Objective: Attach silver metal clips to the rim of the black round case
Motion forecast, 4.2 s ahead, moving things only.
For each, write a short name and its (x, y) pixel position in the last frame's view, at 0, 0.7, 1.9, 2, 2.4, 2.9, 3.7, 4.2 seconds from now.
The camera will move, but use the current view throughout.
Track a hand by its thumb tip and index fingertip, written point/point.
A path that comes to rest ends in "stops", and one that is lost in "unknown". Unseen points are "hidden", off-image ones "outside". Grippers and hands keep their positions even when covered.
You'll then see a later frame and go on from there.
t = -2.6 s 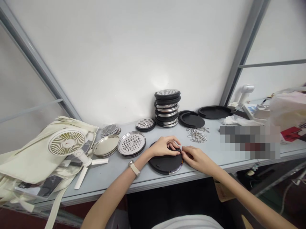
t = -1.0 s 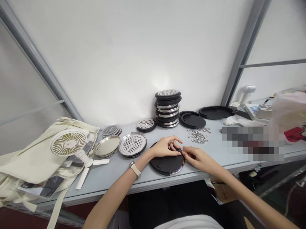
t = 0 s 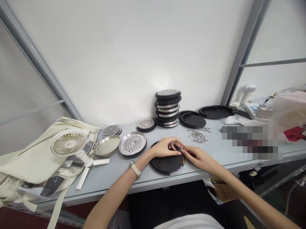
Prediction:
right hand: (182, 151)/(182, 157) (182, 152)/(186, 159) (182, 152)/(188, 160) (182, 152)/(188, 160) (182, 152)/(188, 160) (182, 151)/(186, 159) (182, 152)/(189, 159) (183, 152)/(189, 159)

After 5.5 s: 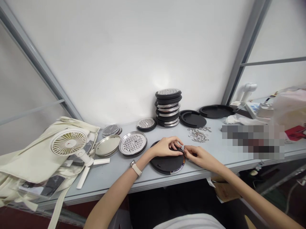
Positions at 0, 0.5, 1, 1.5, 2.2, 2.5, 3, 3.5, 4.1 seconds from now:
left hand: (182, 155)/(183, 146) (180, 154)/(184, 146) (180, 154)/(183, 145) (178, 154)/(184, 146) (178, 155)/(183, 148) (180, 154)/(184, 148) (179, 153)/(184, 150) (182, 152)/(182, 150) (181, 147)/(179, 147)

